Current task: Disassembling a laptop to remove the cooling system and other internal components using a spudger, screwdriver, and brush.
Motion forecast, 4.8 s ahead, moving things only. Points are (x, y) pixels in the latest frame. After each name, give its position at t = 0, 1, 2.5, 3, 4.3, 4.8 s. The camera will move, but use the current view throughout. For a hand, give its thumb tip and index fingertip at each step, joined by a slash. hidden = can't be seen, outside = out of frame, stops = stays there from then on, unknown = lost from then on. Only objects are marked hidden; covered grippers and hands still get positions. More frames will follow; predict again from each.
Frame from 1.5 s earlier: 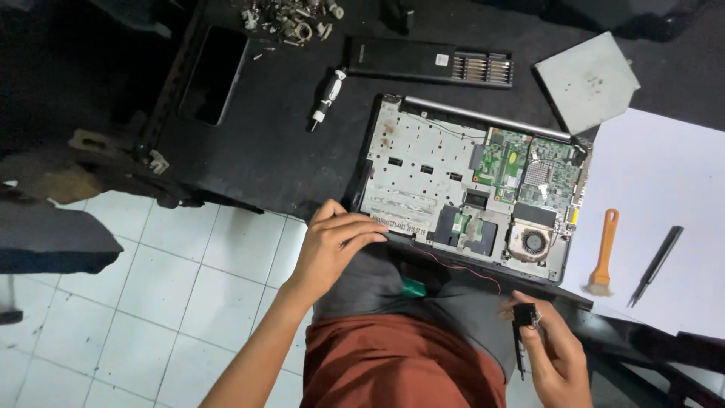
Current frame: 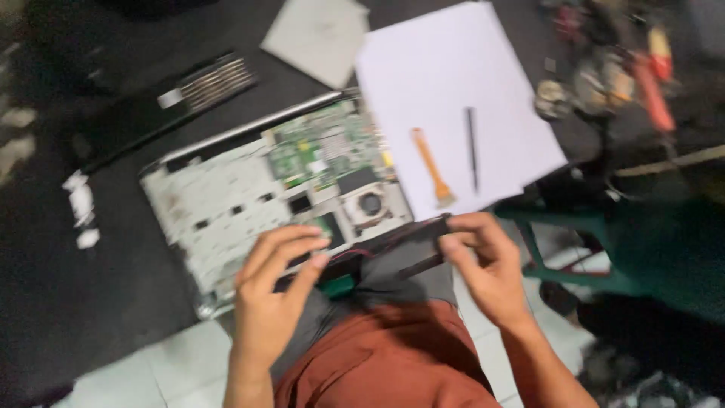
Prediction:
small black speaker module with red wire: (428, 241) (445, 254) (447, 223) (417, 191) (407, 183) (410, 178)
left hand: (320, 254)/(326, 244) (436, 252)/(420, 242) (422, 225)/(420, 240) (399, 209)/(393, 194) (359, 196)/(371, 197) (358, 197)/(366, 197)
right hand: (446, 242)/(451, 227) (442, 263)/(435, 238) (444, 233)/(440, 226) (420, 191)/(416, 181) (405, 181)/(399, 176) (403, 178)/(396, 174)

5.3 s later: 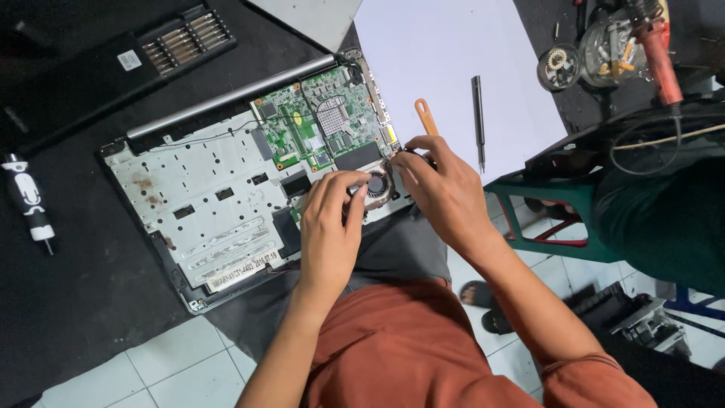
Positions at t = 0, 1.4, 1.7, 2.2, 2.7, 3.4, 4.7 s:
small black speaker module with red wire: (417, 162) (419, 159) (420, 160) (417, 159) (416, 159) (409, 168) (403, 181)
left hand: (361, 187)/(369, 180) (365, 188)/(369, 180) (364, 189)/(368, 179) (365, 190)/(367, 180) (364, 190)/(367, 180) (365, 189)/(368, 185) (387, 219)/(380, 204)
right hand: (405, 163)/(398, 159) (407, 160)/(399, 160) (408, 165)/(399, 164) (407, 161)/(397, 162) (406, 157)/(397, 162) (399, 160)/(398, 148) (411, 171)/(422, 150)

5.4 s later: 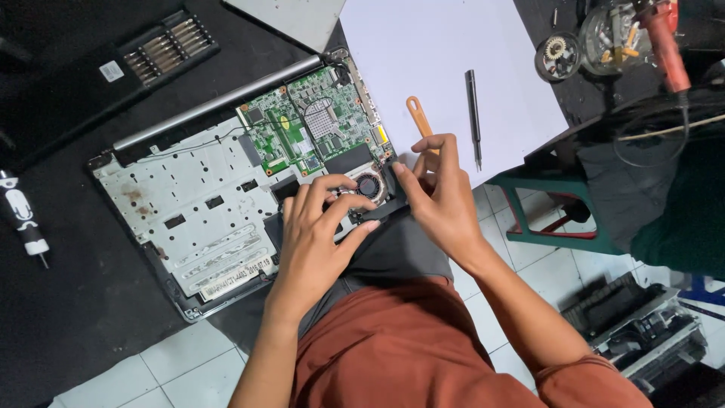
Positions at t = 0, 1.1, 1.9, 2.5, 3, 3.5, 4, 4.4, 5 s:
slim black precision screwdriver: (473, 118) (473, 118) (473, 118) (478, 107) (495, 109) (510, 172) (499, 282) (480, 299) (475, 307)
left hand: (376, 223)/(369, 211) (373, 228)/(369, 207) (263, 192)/(269, 189) (291, 1)/(273, 1) outside/(282, 9) (379, 223)/(389, 227) (365, 242)/(383, 235) (357, 249)/(376, 245) (378, 239)/(393, 234)
right hand: (403, 166)/(418, 152) (398, 174)/(410, 155) (483, 115)/(505, 99) (470, 106)/(486, 119) (504, 98)/(493, 119) (507, 189)/(556, 108) (463, 292)/(447, 256) (584, 327)/(430, 291) (570, 359)/(425, 272)

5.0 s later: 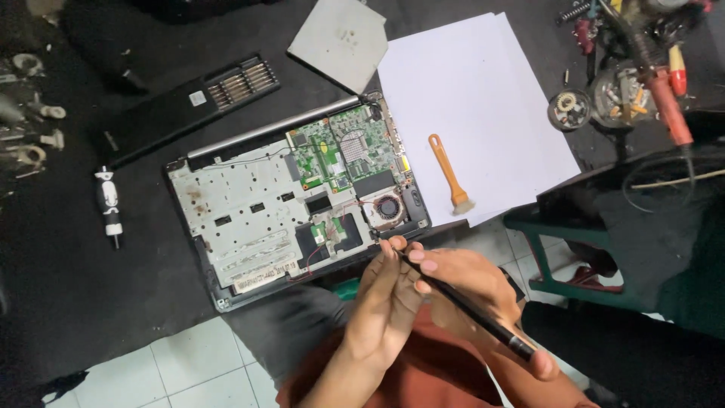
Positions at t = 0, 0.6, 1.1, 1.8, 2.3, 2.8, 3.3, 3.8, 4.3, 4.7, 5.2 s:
slim black precision screwdriver: (467, 306) (477, 169) (453, 168) (430, 173) (436, 171) (433, 175) (439, 176) (433, 177) (438, 169) (440, 174) (431, 179)
left hand: (389, 250)/(403, 247) (294, 239)/(287, 206) (285, 237)/(271, 196) (285, 236)/(271, 197) (286, 237)/(273, 198) (286, 236)/(273, 197) (286, 235)/(272, 198) (286, 236)/(272, 198) (279, 190)/(282, 169) (335, 51)/(325, 39) (339, 39)/(324, 50)
right hand: (546, 353)/(425, 272) (453, 178)/(511, 154) (431, 176)/(473, 152) (429, 189)/(445, 163) (425, 186)/(455, 158) (426, 194)/(457, 170) (426, 185)/(461, 170) (427, 187)/(450, 170) (430, 187)/(461, 153) (427, 189)/(451, 150) (427, 195)/(446, 171)

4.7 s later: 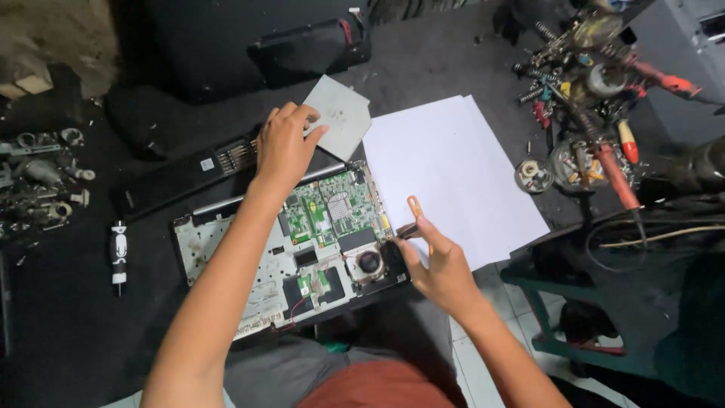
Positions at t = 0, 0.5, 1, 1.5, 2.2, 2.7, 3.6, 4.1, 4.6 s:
slim black precision screwdriver: (408, 233) (404, 237) (452, 280) (384, 360) (322, 329) (280, 315) (277, 299) (302, 331) (298, 343)
left hand: (324, 127)/(316, 118) (326, 120)/(314, 128) (331, 267)/(341, 267) (307, 326)/(324, 329) (304, 306)/(316, 310) (243, 338)/(224, 297) (249, 337)/(233, 305) (261, 349)/(256, 345) (266, 349)/(257, 347)
right hand: (399, 246)/(415, 213) (403, 251)/(414, 231) (432, 273)/(500, 283) (344, 355)/(346, 339) (327, 316)/(326, 346) (285, 323)/(288, 303) (274, 308)/(288, 272) (296, 333)/(320, 323) (292, 340)/(301, 324)

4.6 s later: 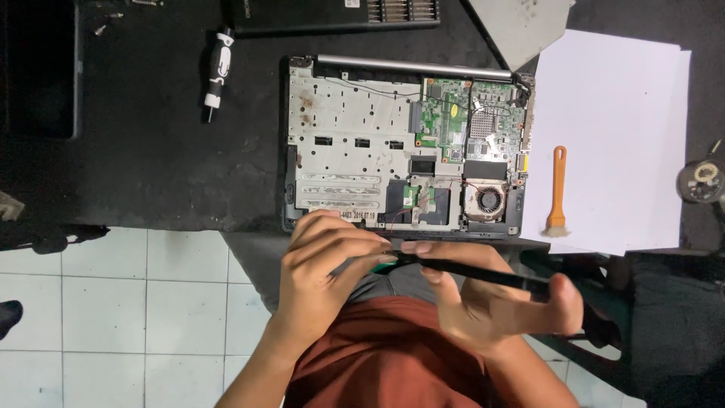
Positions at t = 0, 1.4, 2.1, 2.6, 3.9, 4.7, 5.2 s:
slim black precision screwdriver: (473, 272) (386, 225) (376, 245) (374, 244) (454, 276) (552, 363) (477, 292)
left hand: (391, 255)/(386, 250) (334, 226)/(318, 156) (337, 225)/(318, 154) (333, 224)/(318, 155) (317, 232)/(303, 161) (459, 162)/(472, 148) (566, 50)/outside
right hand: (438, 260)/(523, 259) (378, 236)/(405, 218) (376, 255)/(362, 232) (352, 240)/(385, 257) (439, 304)/(478, 221) (565, 367)/(526, 361) (480, 298)/(465, 282)

